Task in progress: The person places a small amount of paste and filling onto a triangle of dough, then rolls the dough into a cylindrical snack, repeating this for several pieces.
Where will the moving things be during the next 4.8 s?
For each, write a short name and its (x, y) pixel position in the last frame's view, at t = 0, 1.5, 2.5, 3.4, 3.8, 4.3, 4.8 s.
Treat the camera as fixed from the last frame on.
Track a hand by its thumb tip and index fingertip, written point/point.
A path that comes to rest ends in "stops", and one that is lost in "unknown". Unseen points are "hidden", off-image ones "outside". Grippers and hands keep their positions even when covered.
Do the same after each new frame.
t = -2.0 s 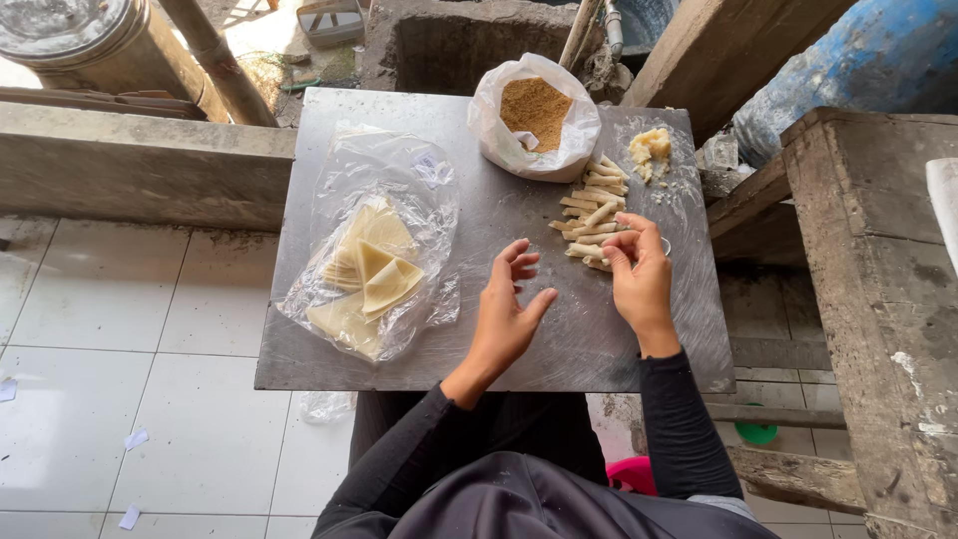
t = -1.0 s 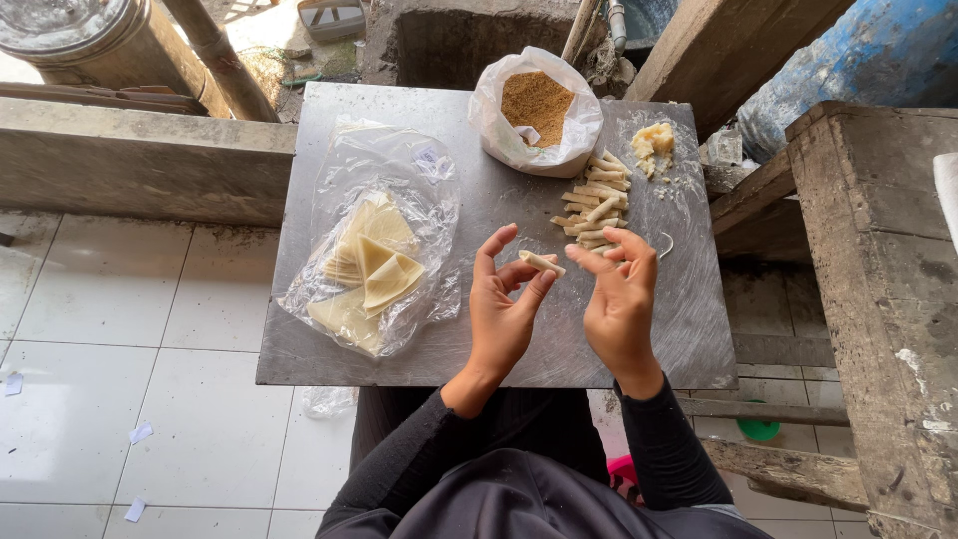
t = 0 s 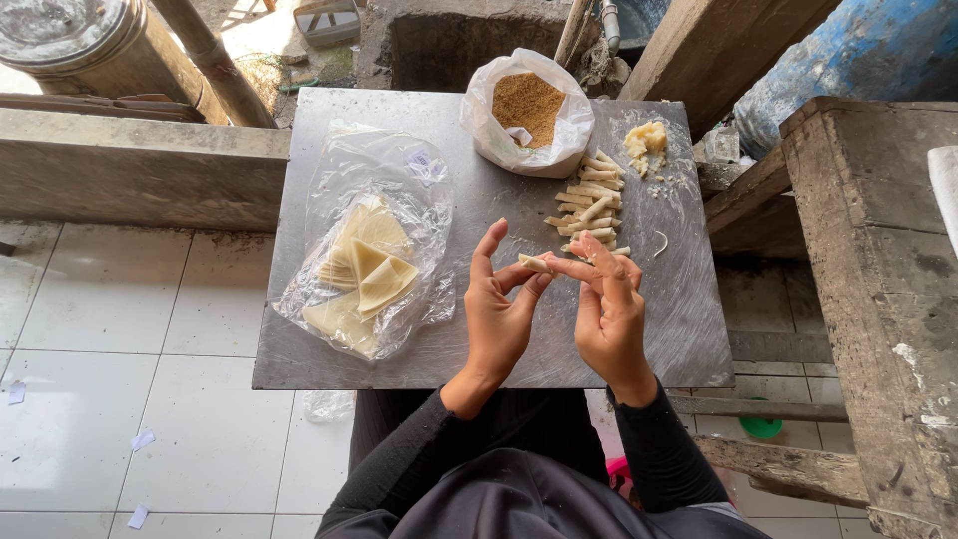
left hand: (548, 275)/(500, 225) (377, 301)/(344, 266) (501, 297)/(506, 263) (501, 307)/(506, 280) (495, 307)/(503, 287) stops
right hand: (584, 275)/(584, 237) (611, 259)/(618, 223) (547, 259)/(526, 235) (531, 272)/(507, 246) (548, 253)/(522, 227) (534, 253)/(518, 223) (526, 262)/(509, 235)

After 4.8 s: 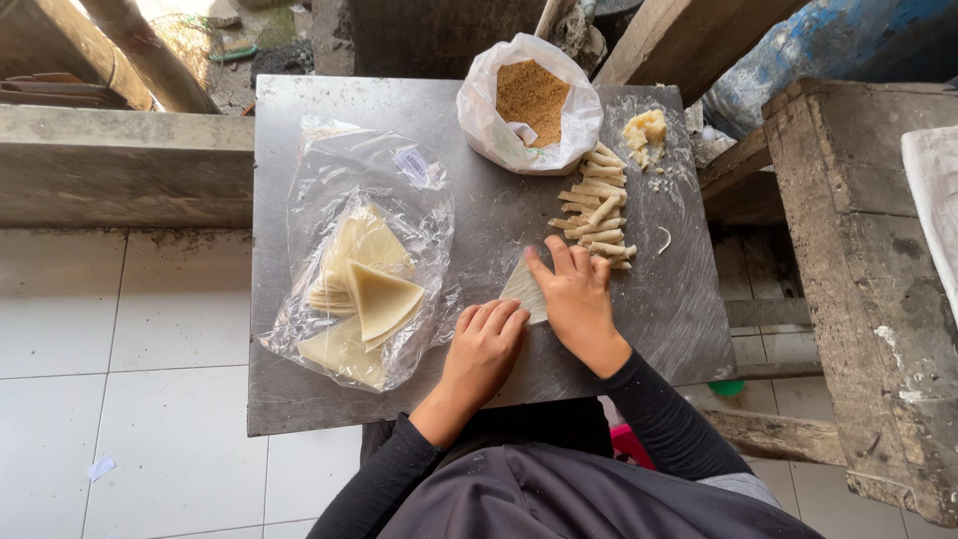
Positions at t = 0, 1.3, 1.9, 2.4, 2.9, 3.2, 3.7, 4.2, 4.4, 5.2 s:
small white paper scoop: (522, 133) (517, 102) (511, 115) (552, 125) (526, 290) (534, 294) (549, 300) (545, 107) (535, 131) (535, 131)
left hand: (519, 328)/(524, 310) (507, 318)/(503, 295) (505, 316)/(500, 294) (509, 319)/(498, 290) (503, 317)/(494, 283) (504, 318)/(482, 275) (511, 325)/(502, 284) (522, 330)/(523, 291) stops
right hand: (547, 280)/(527, 251) (533, 78)/(516, 50) (531, 89)/(512, 51) (572, 127)/(586, 59) (548, 286)/(534, 242) (538, 310)/(508, 284) (568, 304)/(542, 275) (554, 122)/(566, 81) (555, 172)/(562, 145) (532, 314)/(541, 287)

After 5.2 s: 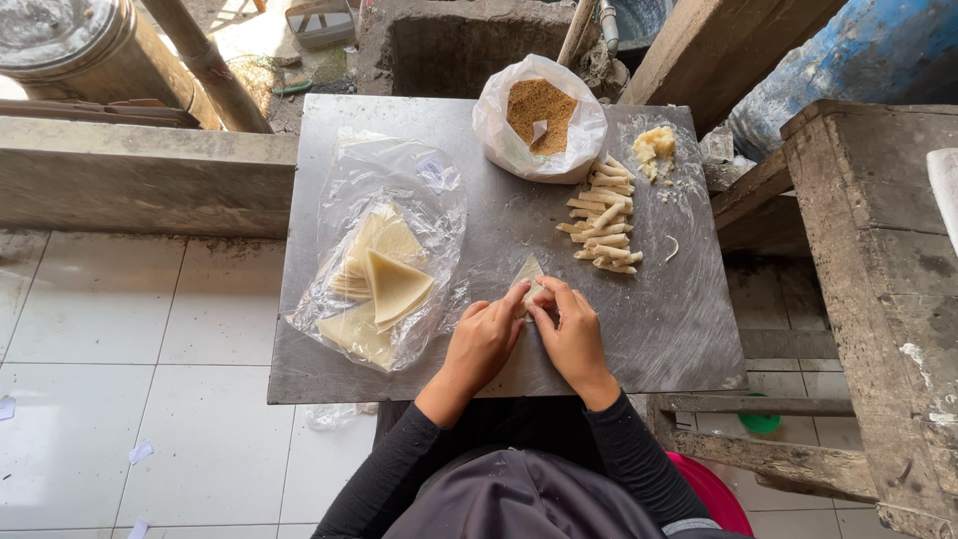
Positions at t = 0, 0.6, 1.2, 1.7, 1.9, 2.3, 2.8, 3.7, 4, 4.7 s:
left hand: (523, 321)/(525, 281) (524, 311)/(520, 271) (519, 302)/(511, 257) (518, 305)/(520, 272) (516, 304)/(500, 265) (516, 312)/(518, 278) (517, 294)/(509, 258) (514, 284)/(515, 257) (516, 280)/(508, 250) (520, 286)/(497, 250)
right hand: (531, 305)/(537, 279) (528, 314)/(531, 275) (527, 305)/(527, 266) (530, 310)/(535, 271) (525, 303)/(533, 270) (528, 318)/(528, 276) (527, 295)/(541, 254) (532, 286)/(532, 259) (532, 277)/(538, 252) (531, 281)/(555, 246)

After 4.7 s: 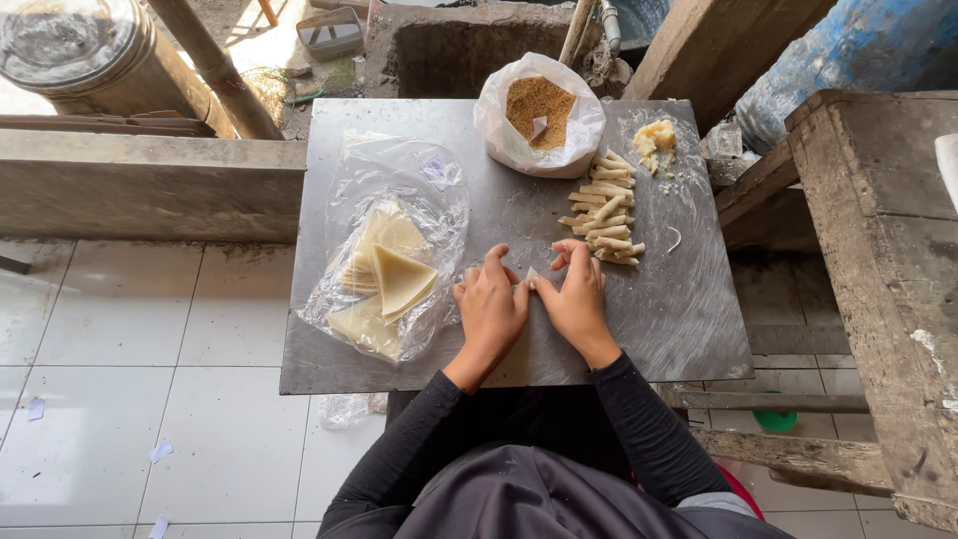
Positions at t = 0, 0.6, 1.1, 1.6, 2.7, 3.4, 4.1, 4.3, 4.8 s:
thin pale dough wrapper: (531, 280) (529, 269) (528, 275) (602, 205) hidden hidden hidden hidden hidden
thin pale dough wrapper: hidden hidden hidden hidden hidden hidden (470, 291) (529, 293) (532, 288)
thin pale dough wrapper: hidden hidden hidden hidden hidden hidden (484, 316) (539, 312) (540, 306)
left hand: (525, 284)/(503, 248) (516, 243)/(508, 204) (507, 242)/(497, 210) (513, 245)/(491, 220) (393, 306)/(355, 289) (399, 295)/(356, 272) (447, 288)/(424, 255) (517, 284)/(508, 250) (523, 315)/(524, 286)
right hand: (536, 278)/(558, 244) (525, 235)/(547, 212) (532, 283)/(519, 246) (603, 230)/(597, 201) (670, 177)/(646, 164) (658, 184)/(649, 188) (686, 189)/(667, 170) (647, 188)/(629, 179) (560, 268)/(528, 260)

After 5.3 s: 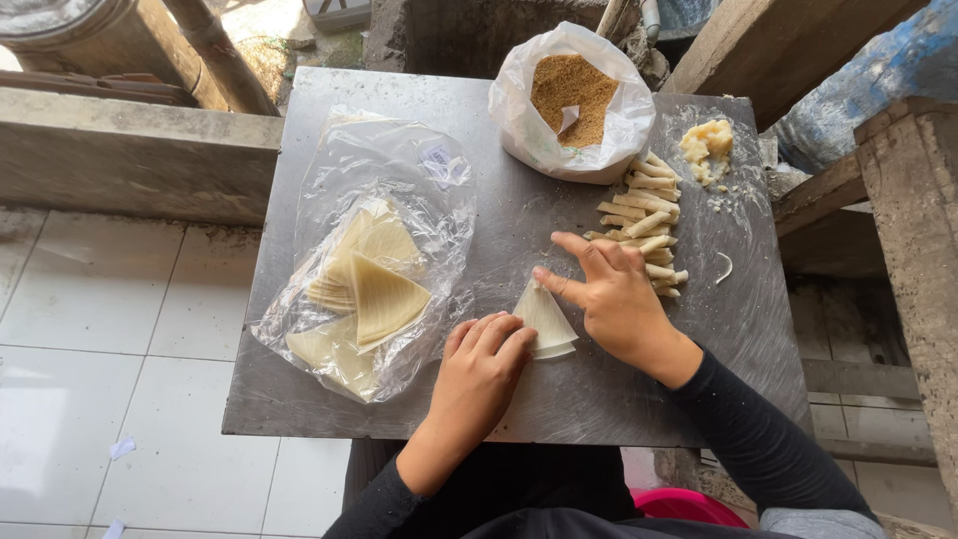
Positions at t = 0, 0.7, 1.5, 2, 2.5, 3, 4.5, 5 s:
small white paper scoop: (569, 118) (569, 118) (563, 120) (566, 134) (567, 119) (612, 131) (583, 223) (564, 122)
left hand: (524, 353)/(530, 330) (518, 339)/(500, 305) (517, 334)/(508, 303) (514, 336)/(506, 303) (510, 338)/(508, 306) (507, 336)/(504, 303) (515, 355)/(518, 312) (517, 351)/(526, 310)
right hand: (583, 291)/(541, 272) (610, 120)/(592, 78) (566, 99)/(546, 65) (563, 120)/(548, 87) (566, 102)/(553, 90) (625, 137)/(629, 102) (609, 211)/(613, 180) (581, 207)/(589, 188)

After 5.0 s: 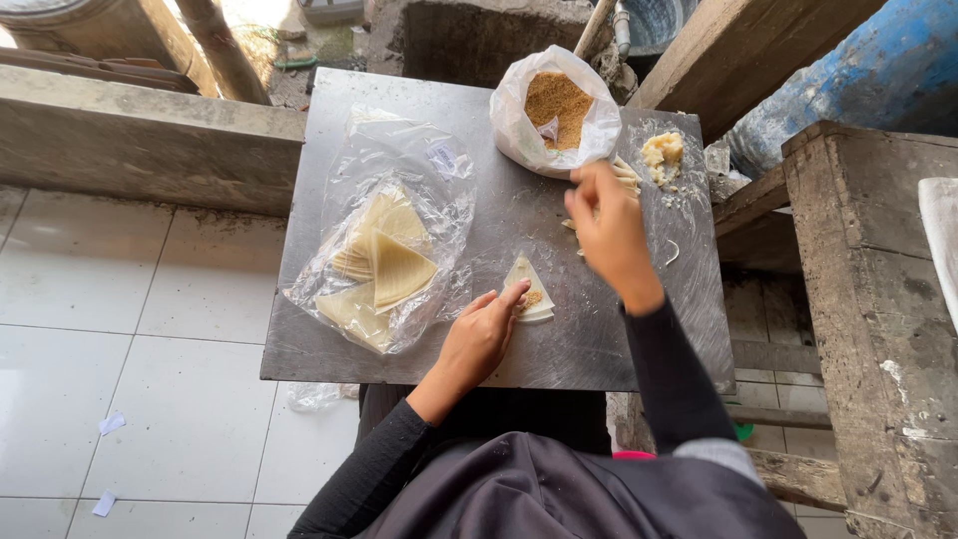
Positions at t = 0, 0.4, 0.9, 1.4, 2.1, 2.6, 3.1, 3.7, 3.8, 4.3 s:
thin pale dough wrapper: (527, 289) (527, 289) (531, 283) (527, 275) (525, 273) (524, 272) (525, 269) (524, 265) (525, 256) (518, 251)
left hand: (514, 315)/(524, 279) (517, 309)/(524, 271) (524, 298)/(531, 258) (535, 290)/(514, 235) (530, 281)/(517, 240) (520, 275)/(505, 238) (522, 268)/(509, 234) (518, 253)/(504, 213) (518, 230)/(510, 189) (512, 275)/(499, 228)
right hand: (570, 197)/(578, 181) (558, 300)/(562, 272) (537, 310)/(542, 264) (529, 289)/(537, 247) (534, 283)/(545, 233) (529, 280)/(544, 238) (530, 273)/(540, 237) (533, 254)/(542, 215) (525, 234)/(541, 196) (531, 243)/(520, 216)

